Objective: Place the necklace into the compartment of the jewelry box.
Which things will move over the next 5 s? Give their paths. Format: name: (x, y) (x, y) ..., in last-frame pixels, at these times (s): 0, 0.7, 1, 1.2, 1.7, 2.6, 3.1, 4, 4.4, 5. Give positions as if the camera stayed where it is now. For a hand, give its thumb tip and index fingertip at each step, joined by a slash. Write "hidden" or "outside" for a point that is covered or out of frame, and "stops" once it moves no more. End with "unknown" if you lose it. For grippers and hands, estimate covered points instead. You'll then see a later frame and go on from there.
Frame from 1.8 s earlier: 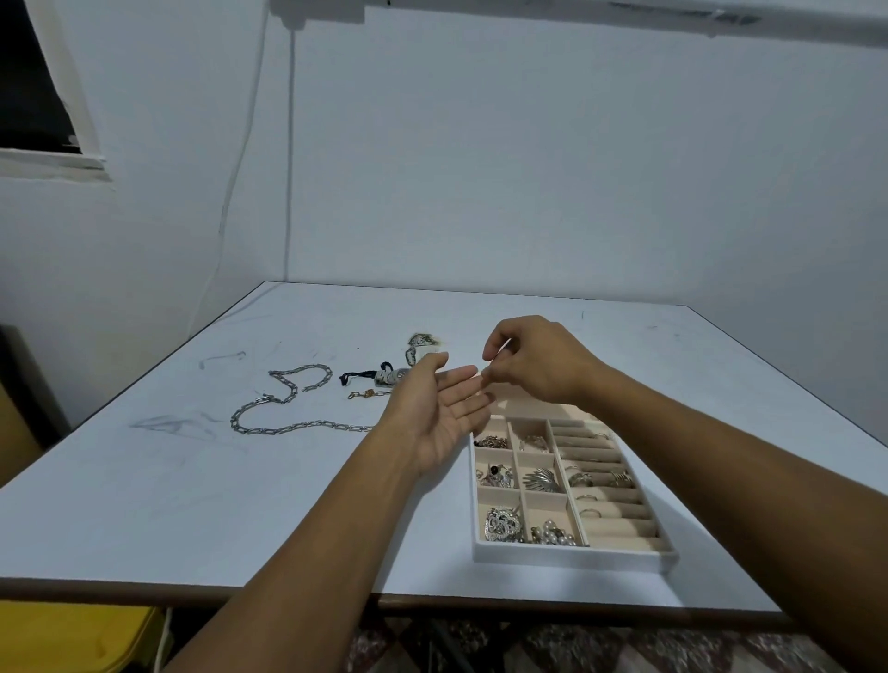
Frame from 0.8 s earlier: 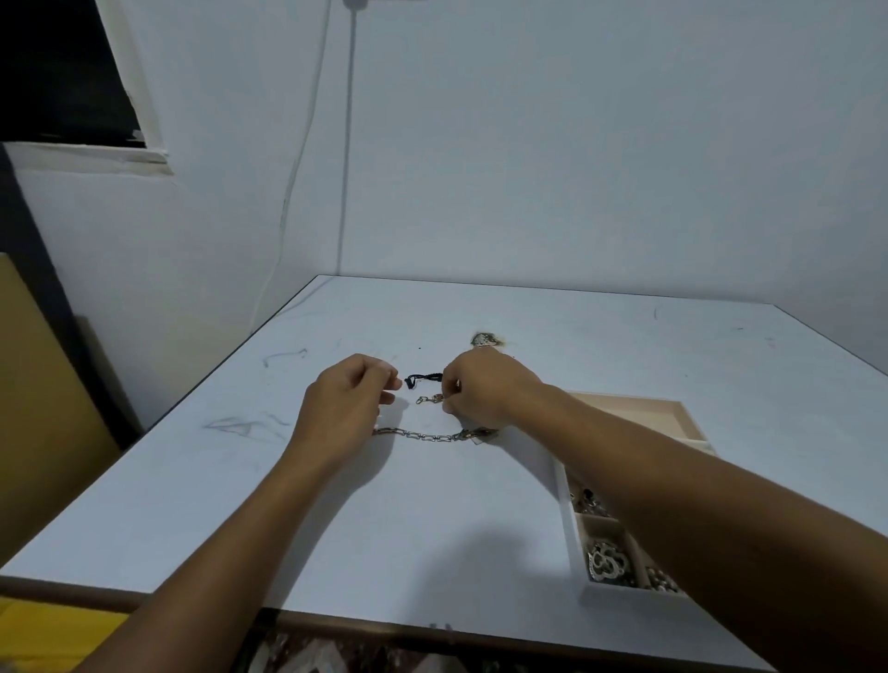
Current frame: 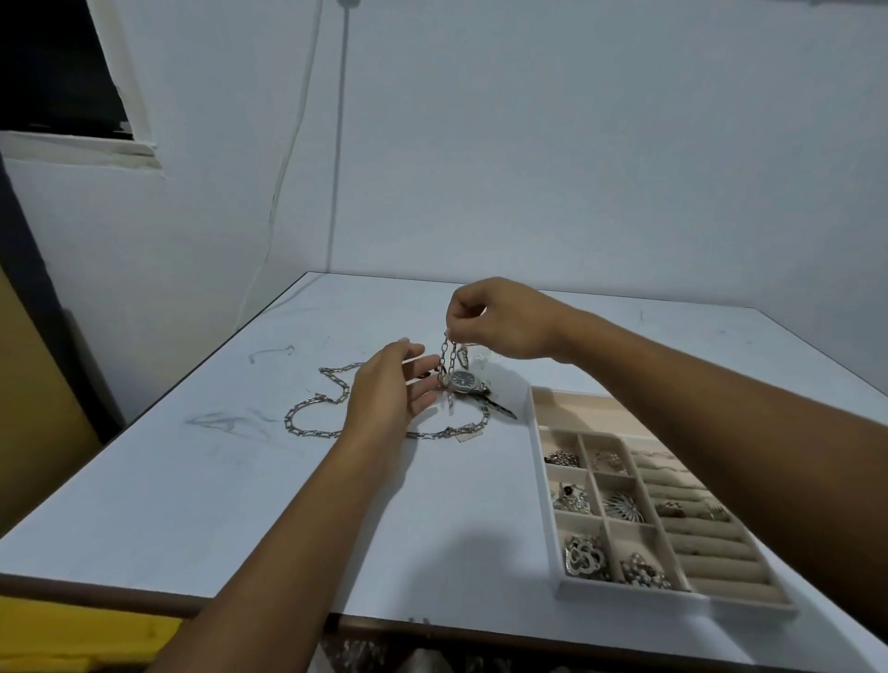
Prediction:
gold link bracelet: (448, 366) (546, 368) (584, 390) (606, 399) (605, 422) (583, 462) hidden hidden hidden (563, 454)
black cord bracelet: (433, 378) (433, 378) (433, 378) (433, 378) (433, 378) (433, 378) (433, 378) (393, 379) (432, 341) (650, 423)
left hand: (407, 344)/(425, 351) (482, 343)/(525, 364) (515, 348)/(561, 378) (538, 355)/(582, 389) (551, 366)/(583, 406) (536, 381)/(542, 390) (432, 381)/(439, 372) (366, 378)/(371, 363) (427, 385)/(429, 361) (547, 426)/(542, 392)
right hand: (450, 330)/(456, 338) (520, 306)/(518, 317) (557, 323)/(556, 336) (581, 335)/(583, 345) (590, 367)/(592, 377) (577, 436)/(575, 443) (570, 432)/(543, 449) (415, 368)/(405, 371) (451, 324)/(439, 332) (654, 412)/(645, 419)

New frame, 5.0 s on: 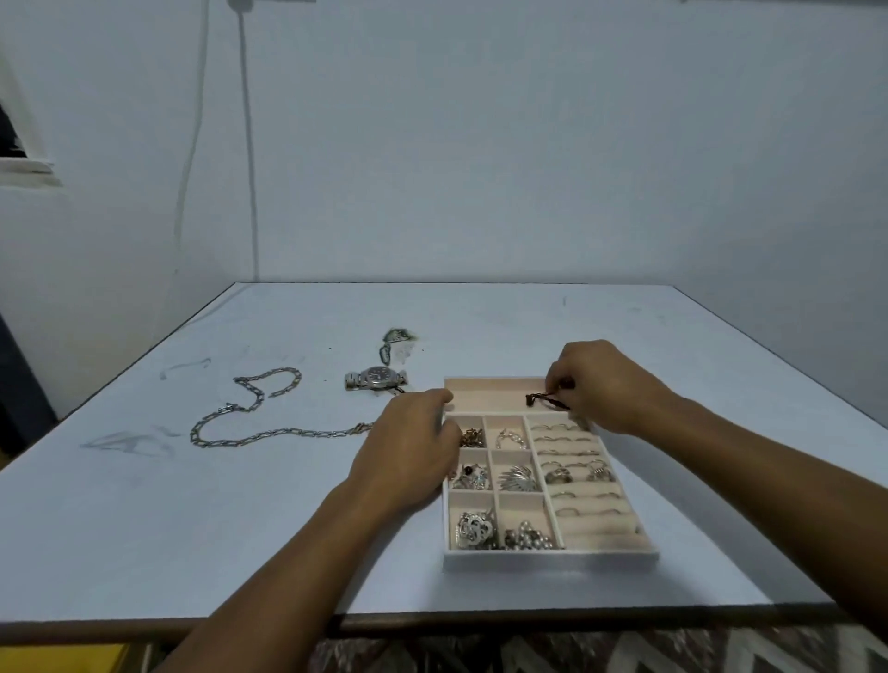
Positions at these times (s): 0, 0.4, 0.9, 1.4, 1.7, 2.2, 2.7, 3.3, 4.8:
black cord bracelet: (547, 398) (556, 403) (560, 397) (555, 399) (565, 399) (556, 402) (548, 404) stops
silver chain necklace: (236, 412) (236, 412) (236, 412) (236, 412) (236, 412) (236, 412) (236, 412) (276, 430) (243, 439)
left hand: (449, 411)/(448, 379) (452, 413)/(451, 378) (463, 394)/(470, 381) (525, 382)/(525, 374) (537, 392)/(523, 399) (444, 398)/(448, 389) (256, 397)/(264, 406) (285, 384)/(283, 389) (141, 452)/(131, 473)
right hand: (556, 388)/(551, 396) (563, 384)/(539, 393) (560, 404)/(555, 409) (558, 398)/(551, 406) (577, 395)/(557, 415) (504, 385)/(482, 393) (340, 426)/(324, 404) (291, 436)/(302, 430) (336, 361)/(336, 367)

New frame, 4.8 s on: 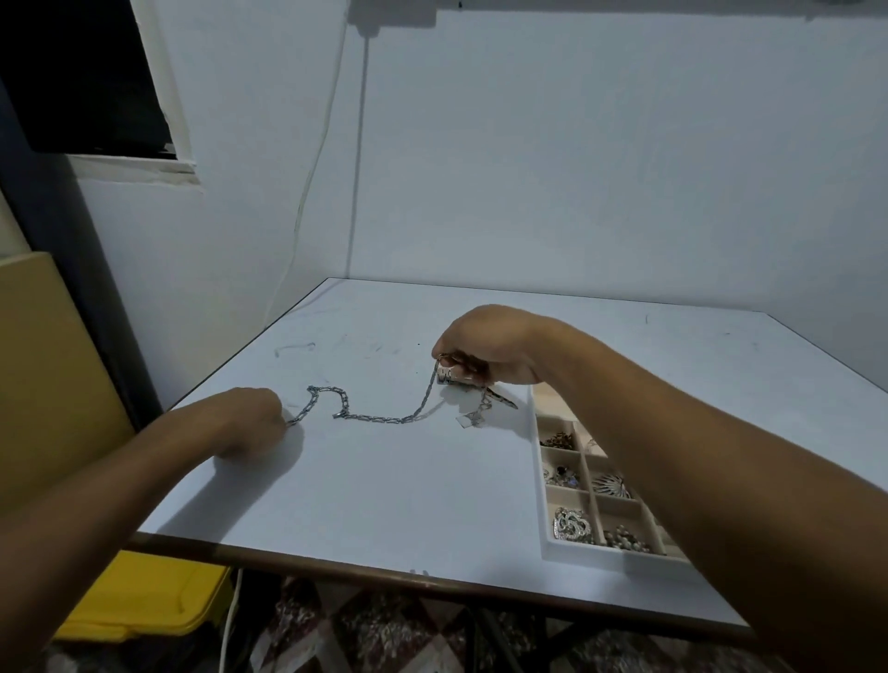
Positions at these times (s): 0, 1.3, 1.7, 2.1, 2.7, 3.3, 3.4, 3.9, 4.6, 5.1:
silver chain necklace: (361, 415) (426, 398) (473, 400) (445, 402) (445, 415) (415, 378) (401, 391) (389, 394) (425, 379) (387, 366)
left hand: (271, 416)/(260, 433) (390, 263)/(385, 311) (401, 327)/(399, 370) (353, 292)/(390, 300) (391, 348)/(423, 348) (349, 311)/(369, 307) (331, 299)/(348, 295) (317, 278)/(338, 284) (429, 329)/(461, 342) (387, 317)/(417, 332)
right hand: (442, 354)/(444, 360) (418, 320)/(411, 348) (445, 277)/(441, 312) (424, 337)/(426, 376) (432, 356)/(431, 397) (425, 375)/(434, 417) (433, 398)/(440, 436) (466, 359)/(471, 384) (432, 300)/(440, 309) (426, 320)/(441, 329)

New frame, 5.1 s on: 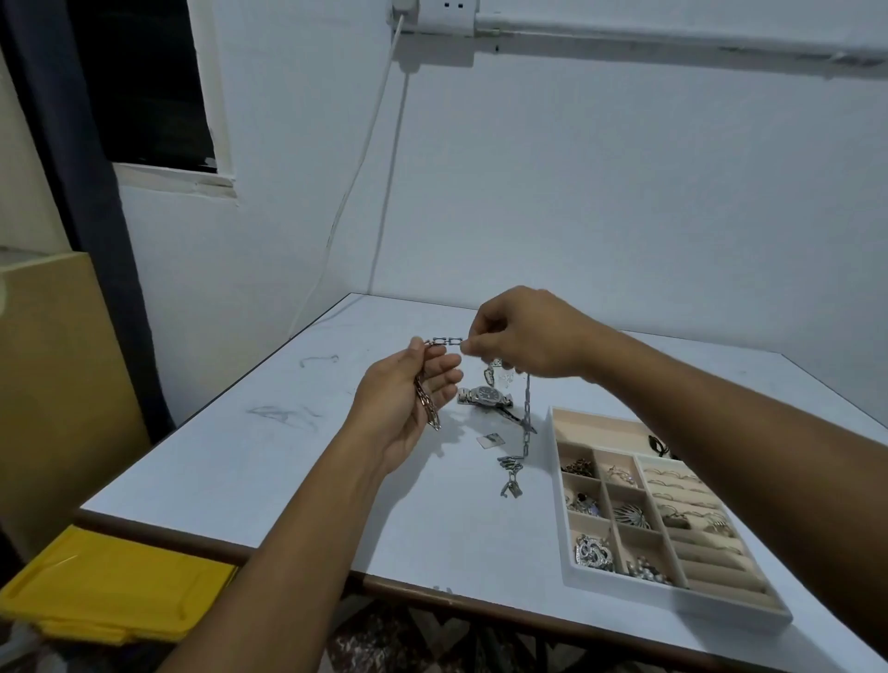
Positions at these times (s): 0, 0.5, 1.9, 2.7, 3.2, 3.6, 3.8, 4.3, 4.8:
silver chain necklace: (433, 382) (419, 367) (472, 405) (424, 382) (404, 368) (414, 367) (447, 371) (508, 413) (499, 416)
left hand: (420, 335)/(448, 351) (359, 298)/(380, 301) (471, 355)/(493, 385) (396, 348)/(427, 346) (377, 336)/(386, 328) (382, 315)/(403, 319) (426, 303)/(452, 320) (503, 358)/(525, 376) (475, 353)/(480, 376)
right hand: (459, 340)/(472, 350) (470, 423)/(467, 440) (477, 329)/(481, 337) (469, 363)/(479, 377) (514, 417)/(514, 435) (549, 406)/(538, 416) (535, 383)/(539, 390) (507, 347)/(500, 338) (539, 368)/(543, 359)

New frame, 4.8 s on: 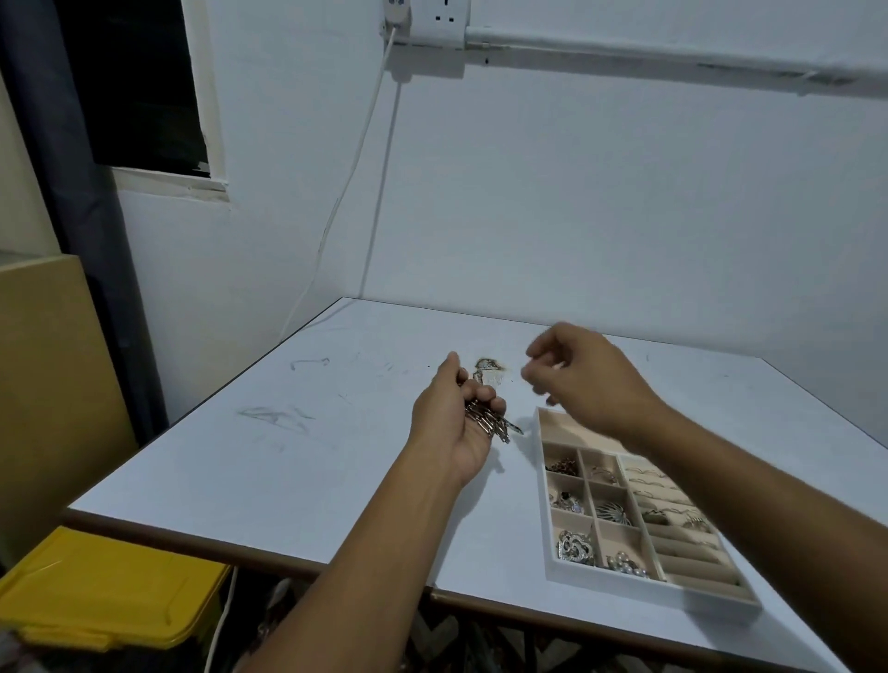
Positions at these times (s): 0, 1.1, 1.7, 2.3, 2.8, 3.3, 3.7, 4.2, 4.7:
silver chain necklace: (486, 416) (580, 380) (640, 372) (651, 398) (637, 410) (630, 421) (624, 423) (612, 422) (619, 415)
left hand: (463, 355)/(467, 378) (501, 330)/(518, 355) (542, 333)/(562, 354) (582, 380)/(585, 403) (570, 426)/(576, 421) (570, 432)/(576, 429) (570, 426)/(569, 426) (563, 436)/(566, 423) (562, 418)/(554, 414)
right hand: (524, 370)/(528, 361) (519, 412)/(534, 408) (566, 409)/(579, 406) (611, 418)/(620, 413) (606, 430)/(609, 426) (603, 444)/(603, 438) (613, 438)/(603, 438) (587, 439)/(581, 432) (602, 429)/(612, 431)

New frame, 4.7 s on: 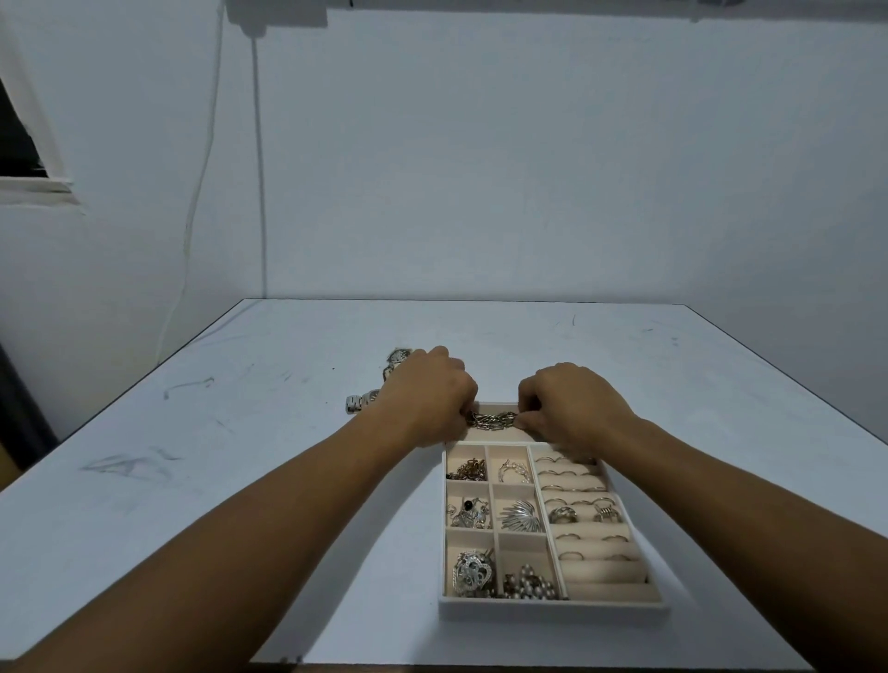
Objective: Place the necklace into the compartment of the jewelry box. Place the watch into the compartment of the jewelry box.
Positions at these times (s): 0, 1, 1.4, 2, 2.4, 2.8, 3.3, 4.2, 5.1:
silver chain necklace: (495, 419) (496, 422) (500, 423) (499, 423) (500, 425) (474, 437) (474, 437) (474, 437) hidden
silver wristwatch: (365, 400) (365, 400) (365, 400) (365, 400) (365, 400) (365, 400) (360, 404) (456, 400) (498, 438)
left hand: (470, 411)/(463, 406) (476, 420)/(481, 419) (478, 416)/(476, 408) (475, 410)/(461, 411) (468, 406)/(459, 399) (412, 439)/(419, 437) (380, 474)/(384, 455) (443, 414)/(435, 392) (472, 413)/(471, 425)
right hand: (515, 414)/(527, 415) (517, 421)/(499, 417) (530, 417)/(525, 418) (518, 415)/(512, 415) (539, 405)/(532, 413) (518, 406)/(503, 399) (390, 412)/(389, 396) (473, 398)/(473, 392) (512, 413)/(507, 426)

